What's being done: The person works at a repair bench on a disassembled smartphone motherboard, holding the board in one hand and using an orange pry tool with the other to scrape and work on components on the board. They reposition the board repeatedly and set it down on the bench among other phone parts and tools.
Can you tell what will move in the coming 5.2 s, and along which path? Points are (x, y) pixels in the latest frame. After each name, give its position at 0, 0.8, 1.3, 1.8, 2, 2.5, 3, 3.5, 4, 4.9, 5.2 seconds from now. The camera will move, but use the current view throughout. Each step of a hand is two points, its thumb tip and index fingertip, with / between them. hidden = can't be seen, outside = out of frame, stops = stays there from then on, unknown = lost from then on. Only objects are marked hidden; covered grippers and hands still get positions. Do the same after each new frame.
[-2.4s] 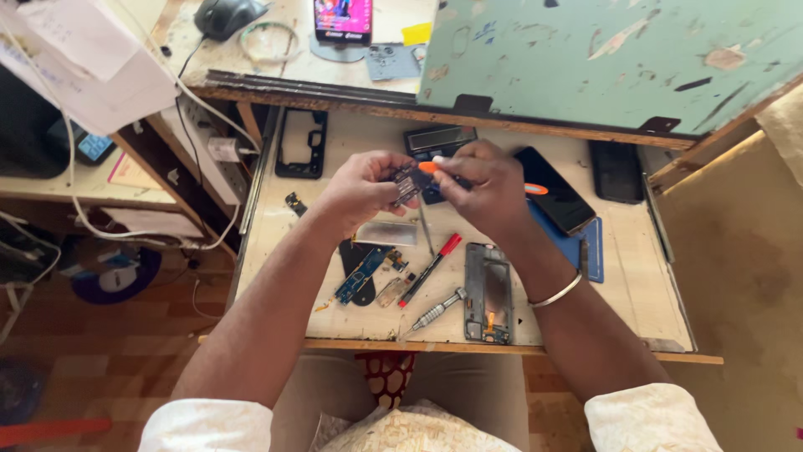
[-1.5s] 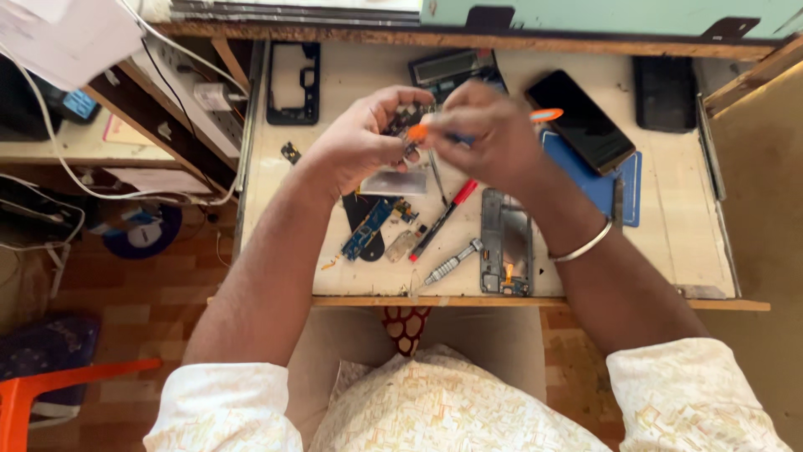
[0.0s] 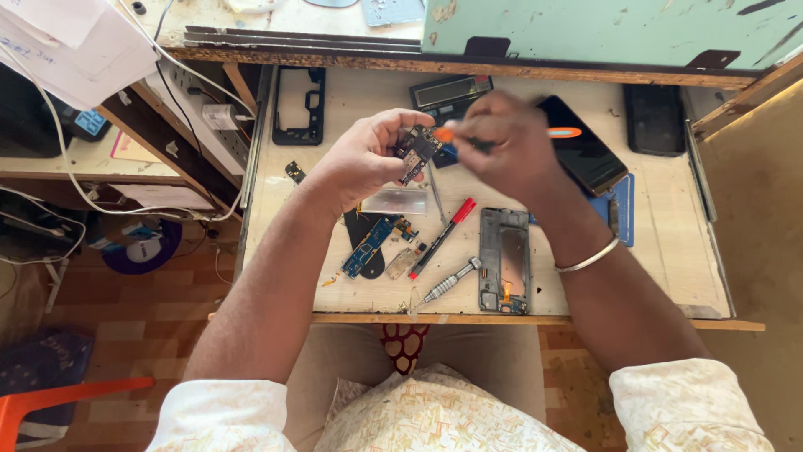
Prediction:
orange toothbrush-like tool: (507, 133) (469, 129) (482, 119) (471, 128) (470, 124) (481, 122) (460, 135) (461, 120) (467, 122) (471, 126) (475, 130)
black phone motherboard: (415, 152) (407, 162) (409, 157) (407, 157) (404, 154) (407, 154) (403, 155) (411, 152) (412, 154) (399, 148) (399, 151)
left hand: (425, 167)/(446, 114) (412, 159)/(434, 129) (415, 158)/(437, 123) (408, 156)/(431, 125) (409, 155)/(432, 123) (407, 152)/(429, 120) (411, 151)/(432, 122) (416, 145)/(440, 117) (416, 151)/(433, 118) (403, 150)/(420, 105) (403, 147)/(428, 117)
right hand: (441, 138)/(432, 121) (443, 147)/(426, 152) (444, 133)/(424, 138) (428, 146)/(412, 148) (427, 143)/(411, 147) (435, 134)/(415, 131) (430, 149)/(410, 149) (457, 144)/(428, 139) (462, 141)/(429, 146) (448, 145)/(418, 146) (444, 149)/(415, 143)

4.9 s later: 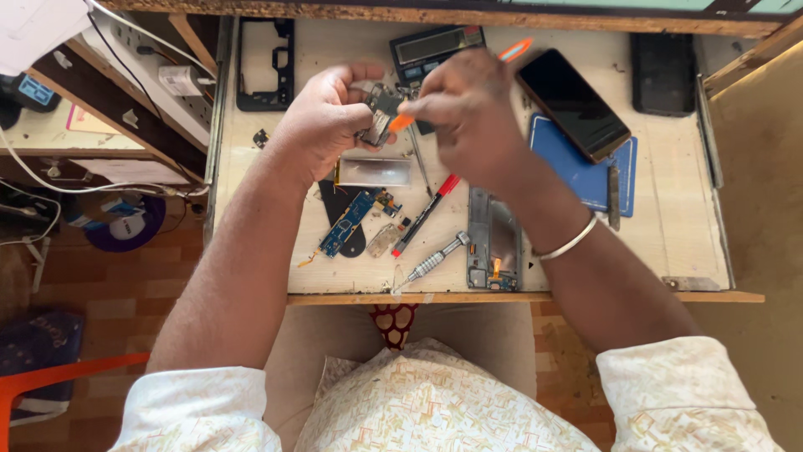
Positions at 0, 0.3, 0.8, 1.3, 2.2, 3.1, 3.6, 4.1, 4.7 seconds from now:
orange toothbrush-like tool: (460, 85) (464, 91) (460, 92) (475, 84) (461, 97) (457, 88) (457, 97) (401, 197) (401, 182)
black phone motherboard: (381, 113) (381, 116) (381, 123) (386, 120) (383, 107) (394, 143) (380, 139) (365, 146) (362, 143)
long blue circuit board: (349, 222) (349, 222) (349, 222) (349, 222) (349, 222) (349, 222) (349, 222) (349, 222) (381, 225)
left hand: (385, 115)/(403, 63) (385, 112)/(413, 76) (394, 115)/(421, 84) (391, 110)/(417, 78) (396, 100)/(405, 57) (382, 43)/(432, 94) (358, 21)/(420, 104) (387, 36)/(380, 99) (387, 44)/(382, 95)
right hand: (436, 108)/(401, 110) (431, 113)/(398, 107) (432, 120)/(394, 107) (434, 98)/(404, 89) (429, 113)/(395, 107) (441, 117)/(395, 106) (430, 123)/(394, 116) (391, 228)/(395, 185) (397, 205)/(390, 178)

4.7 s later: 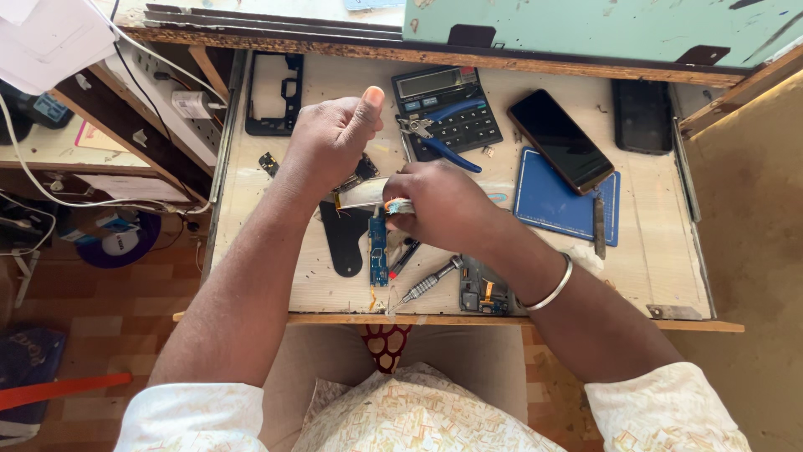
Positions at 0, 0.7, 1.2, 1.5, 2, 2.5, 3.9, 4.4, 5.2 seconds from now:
orange toothbrush-like tool: (398, 207) (418, 189) (439, 171) (476, 117) (427, 128) (460, 119) (449, 121) stops
long blue circuit board: (378, 247) (379, 243) (384, 223) (393, 165) (375, 128) (389, 135) stops
left hand: (389, 79)/(382, 125) (393, 82)/(385, 128) (403, 101)/(401, 132) (420, 155)/(420, 141) (386, 106)/(389, 86) (402, 114)/(408, 106) (401, 118)/(408, 109) (396, 117)/(402, 110) (392, 117)/(398, 111)
right hand: (392, 229)/(387, 203) (399, 216)/(405, 198) (402, 189)/(408, 185) (432, 111)/(443, 113) (426, 113)/(433, 100) (421, 130)/(399, 122) (409, 140)/(385, 136) stops

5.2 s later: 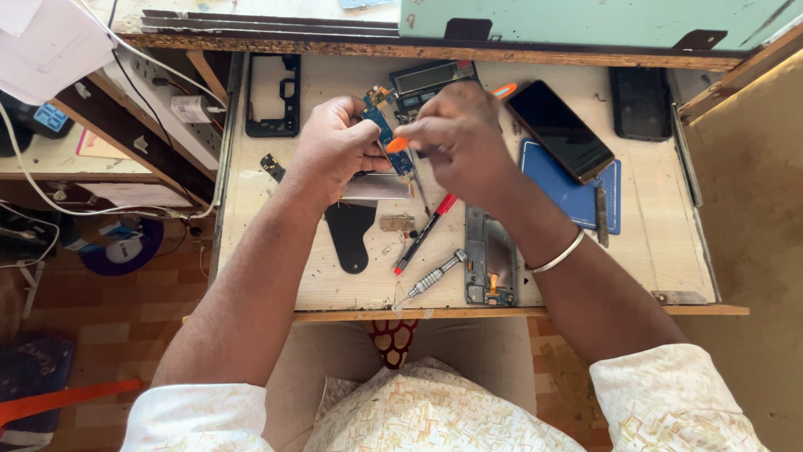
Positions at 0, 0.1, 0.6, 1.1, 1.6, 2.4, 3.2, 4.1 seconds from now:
orange toothbrush-like tool: (452, 118) (456, 118) (438, 130) (449, 124) (439, 126) (463, 119) (460, 111) (466, 108)
long blue circuit board: (388, 134) (388, 135) (381, 130) (379, 130) (371, 124) (400, 149) (399, 161) (399, 160)
left hand: (391, 114)/(396, 108) (391, 114)/(397, 110) (390, 113)/(395, 107) (381, 107)/(390, 100) (367, 102)/(377, 93) (393, 117)/(409, 115) (425, 147)/(415, 131) (424, 139)/(417, 125)
right hand: (408, 136)/(380, 128) (407, 136)/(381, 129) (400, 149)/(375, 147) (398, 141)/(377, 135) (407, 150)/(380, 152) (413, 119)/(395, 106) (417, 114)/(397, 98) (419, 114)/(396, 98)

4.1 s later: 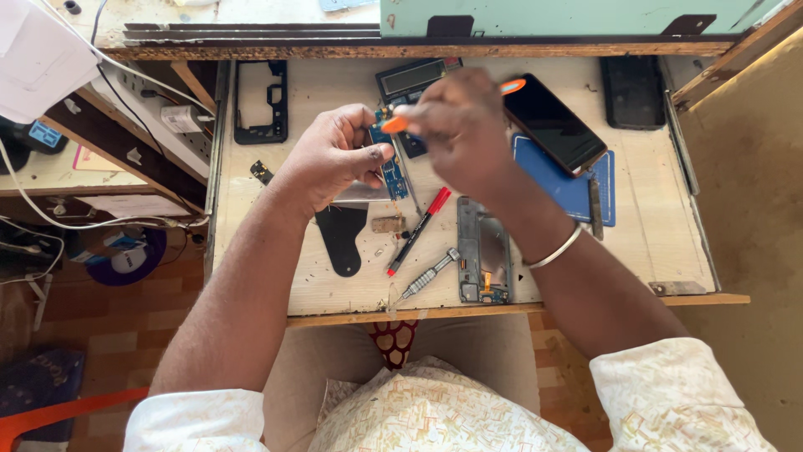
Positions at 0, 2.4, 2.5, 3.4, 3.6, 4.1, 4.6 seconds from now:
orange toothbrush-like tool: (453, 105) (413, 134) (413, 136) (414, 135) (410, 143) (429, 123) (449, 125)
long blue circuit board: (389, 161) (376, 103) (378, 100) (375, 104) (371, 116) (377, 145) (395, 159)
left hand: (413, 139)/(406, 125) outside (400, 68)/(359, 41) outside (394, 74)/(388, 77) (398, 113)/(401, 102) (414, 128)/(409, 122)
right hand: (407, 113)/(382, 99) (387, 133)/(381, 98) (381, 132)/(382, 98) (383, 134)/(386, 101) (379, 144)/(378, 110) (409, 114)/(404, 97) (402, 121)/(397, 108)

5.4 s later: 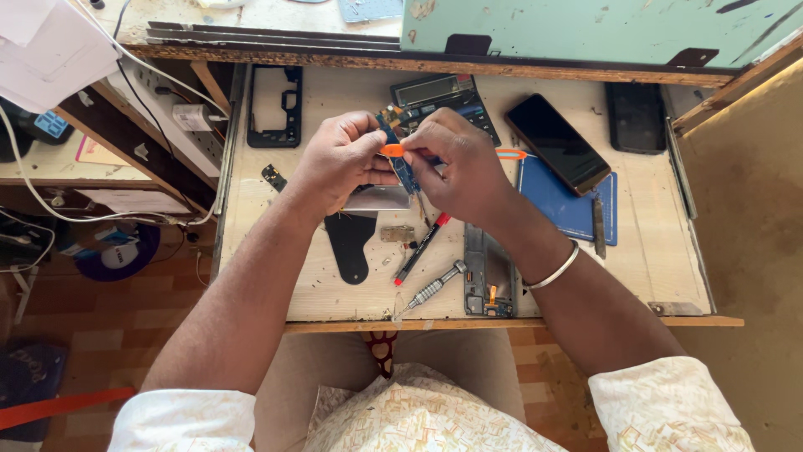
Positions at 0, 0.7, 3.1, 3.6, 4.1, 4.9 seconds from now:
orange toothbrush-like tool: (452, 152) (455, 159) (442, 168) (450, 126) (466, 141) (483, 131)
long blue circuit board: (398, 157) (398, 163) (380, 153) (378, 157) (387, 167) (385, 149)
left hand: (401, 116)/(410, 127) (405, 115)/(412, 134) (421, 37)/(370, 16) (399, 152)/(399, 142) (404, 160)/(411, 147) (390, 153)/(392, 137)
right hand: (406, 154)/(404, 143) (406, 177)/(408, 173) (419, 164)/(393, 132) (407, 132)/(432, 79) (405, 140)/(406, 124) (418, 133)/(420, 116)

